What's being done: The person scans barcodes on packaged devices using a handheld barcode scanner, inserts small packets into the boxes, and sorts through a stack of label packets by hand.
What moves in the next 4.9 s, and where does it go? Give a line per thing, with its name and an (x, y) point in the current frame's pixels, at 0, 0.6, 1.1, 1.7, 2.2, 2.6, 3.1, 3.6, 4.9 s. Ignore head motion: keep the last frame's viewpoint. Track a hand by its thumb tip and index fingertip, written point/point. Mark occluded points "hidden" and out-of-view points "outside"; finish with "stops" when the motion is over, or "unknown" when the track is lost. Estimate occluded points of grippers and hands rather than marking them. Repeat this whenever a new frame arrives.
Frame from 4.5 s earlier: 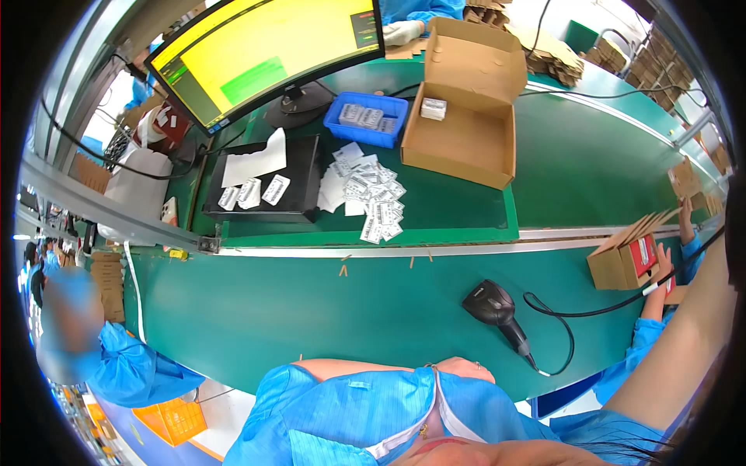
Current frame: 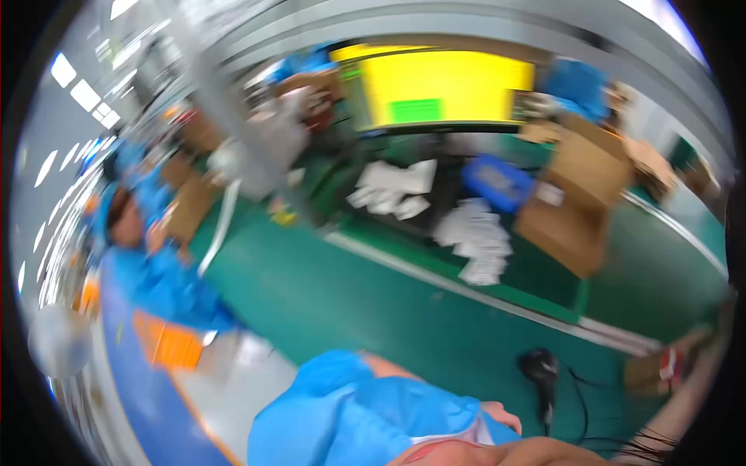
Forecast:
black handheld barcode scanner: (541, 373) (541, 373) (541, 373) (541, 373) (541, 373) (541, 373) (541, 373) (541, 373) (502, 444)
open cardboard box with red device: hidden hidden hidden hidden hidden (206, 231) (206, 231) (206, 231) (402, 353)
bunch of small white label packets: hidden (506, 410) (501, 416) (503, 419) (459, 322) (450, 305) (444, 312) (334, 342) (352, 316)
left hand: (507, 439)/(516, 436) (515, 418)/(522, 415) (515, 420)/(523, 422) (513, 428)/(510, 431) (473, 320)/(477, 324) (463, 298)/(466, 303) (459, 306)/(461, 313) (364, 342)/(366, 343) (372, 316)/(371, 315)

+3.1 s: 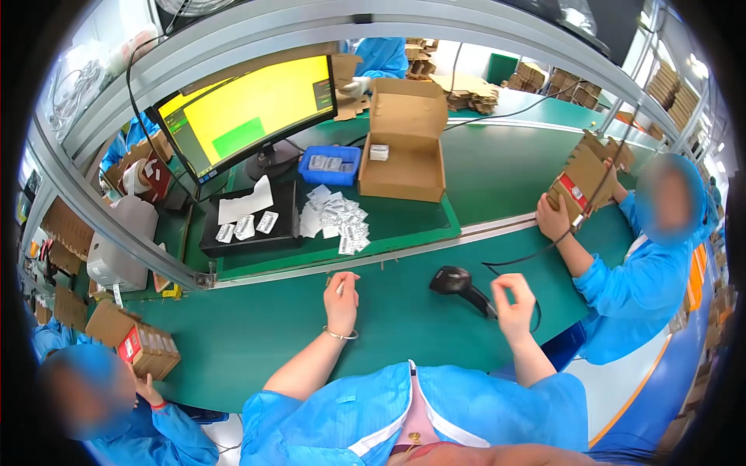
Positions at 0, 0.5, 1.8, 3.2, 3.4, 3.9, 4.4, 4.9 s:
black handheld barcode scanner: (458, 285) (458, 285) (466, 343) (450, 320) (445, 318) (439, 317) (438, 328) (441, 314)
open cardboard box with red device: (128, 344) (128, 344) (331, 334) (399, 296) stops
bunch of small white label packets: (342, 288) (273, 361) (271, 331) (335, 334) (334, 333) (328, 333) (326, 337) (331, 357)
left hand: (350, 275)/(356, 280) (295, 346)/(297, 345) (286, 320)/(285, 321) (346, 327)/(351, 320) (345, 327)/(349, 323) (339, 330)/(341, 330) (329, 329)/(335, 322) (343, 350)/(344, 348)
right hand: (493, 289)/(496, 285) (460, 273)/(460, 246) (469, 370)/(461, 347) (460, 344)/(456, 321) (457, 340)/(454, 320) (450, 334)/(445, 321) (451, 346)/(448, 329) (452, 338)/(451, 316)

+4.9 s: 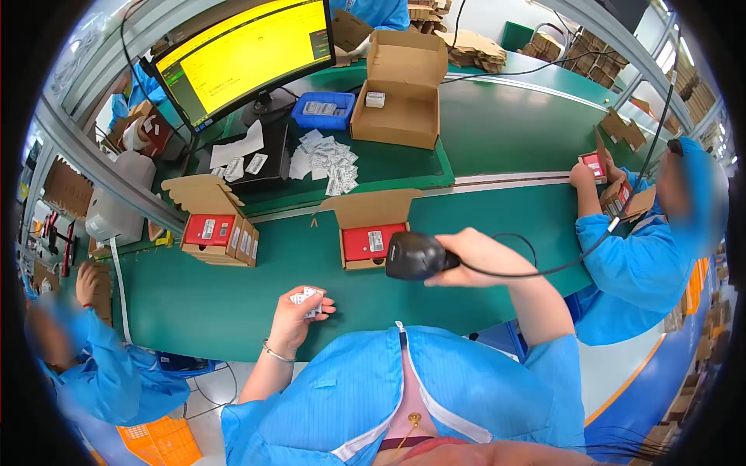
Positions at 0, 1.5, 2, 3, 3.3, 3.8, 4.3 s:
black handheld barcode scanner: (420, 256) (410, 245) (420, 271) (449, 270) (455, 264) (430, 247) (415, 231)
open cardboard box with red device: (209, 231) (209, 235) (204, 242) (352, 244) (360, 244) (377, 233) (377, 233)
bunch of small white label packets: (307, 301) hidden hidden hidden hidden (309, 257) (321, 245)
left hand: (319, 293)/(322, 291) (183, 230)/(180, 234) (178, 240)/(179, 246) (316, 235)/(315, 242) (321, 236)/(319, 244) (316, 241)/(320, 231) (342, 240)/(341, 242)
right hand: (431, 284)/(431, 260) (421, 267)/(424, 248) (434, 292)/(430, 271) (462, 291)/(458, 266) (467, 286)/(457, 260) (439, 273)/(437, 252) (425, 259)/(428, 240)

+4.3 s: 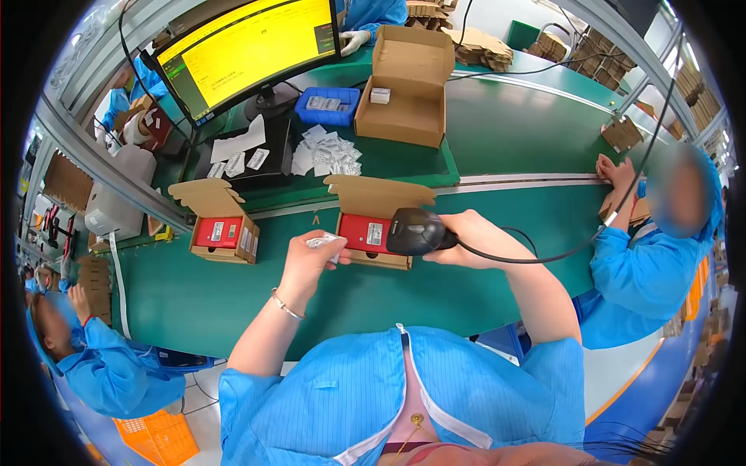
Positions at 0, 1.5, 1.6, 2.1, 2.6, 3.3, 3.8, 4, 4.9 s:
black handheld barcode scanner: (420, 232) (405, 290) (405, 292) (424, 294) (459, 276) (429, 232) (427, 226) (437, 234) (415, 243)
open cardboard box with red device: (218, 233) (222, 243) (227, 245) (291, 255) (353, 235) (371, 228) stops
bunch of small white label packets: (323, 243) hidden hidden hidden (300, 236) (295, 242) (327, 235) (355, 233) hidden
left hand: (344, 239)/(343, 241) (195, 244)/(195, 250) (205, 246)/(206, 252) (263, 248)/(262, 251) (317, 230)/(314, 235) (307, 231)/(315, 220) (349, 235)/(347, 235) (375, 238)/(366, 237) (201, 235)/(196, 238)
right hand: (430, 261)/(432, 241) (420, 309)/(414, 290) (417, 311)/(415, 292) (436, 317)/(435, 295) (466, 305)/(459, 263) (439, 262)/(441, 239) (437, 255)/(439, 235) (447, 263)/(446, 242) (426, 274)/(420, 245)

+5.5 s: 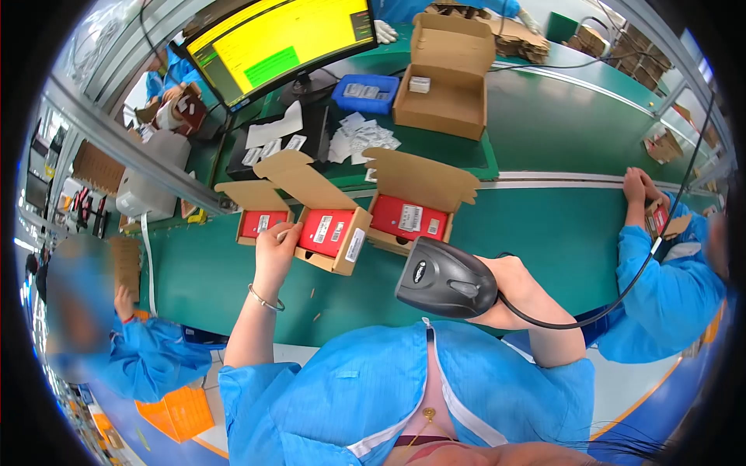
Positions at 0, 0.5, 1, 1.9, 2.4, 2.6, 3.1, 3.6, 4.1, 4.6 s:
black handheld barcode scanner: (448, 281) (473, 232) (454, 213) (476, 237) (460, 218) (465, 224) (446, 277) (486, 233) (463, 198) (479, 217)
open cardboard box with red device: (329, 233) (403, 213) (403, 213) (403, 213) (403, 213) (403, 213) (403, 213) hidden hidden hidden
open cardboard box with red device: (262, 224) (262, 224) (262, 224) (262, 224) (262, 224) (265, 225) (321, 238) (408, 207) stops
bunch of small white label packets: hidden (324, 232) (334, 225) hidden hidden hidden hidden (313, 206) (315, 232) hidden
left hand: (299, 224)/(300, 230) (335, 215)/(350, 206) (355, 227)/(358, 231) (333, 205)/(338, 212) (229, 224)/(227, 229) (244, 219)/(238, 225) (291, 224)/(293, 232) (335, 199)/(344, 189) (334, 226)/(342, 220) (400, 209)/(374, 202)
right hand: (459, 315)/(448, 268) (484, 268)/(480, 234) (466, 244)/(454, 209) (485, 271)/(481, 249) (471, 250)/(469, 225) (471, 261)/(471, 231) (461, 314)/(444, 267) (493, 275)/(484, 222) (476, 237)/(472, 209) (487, 257)/(483, 224)

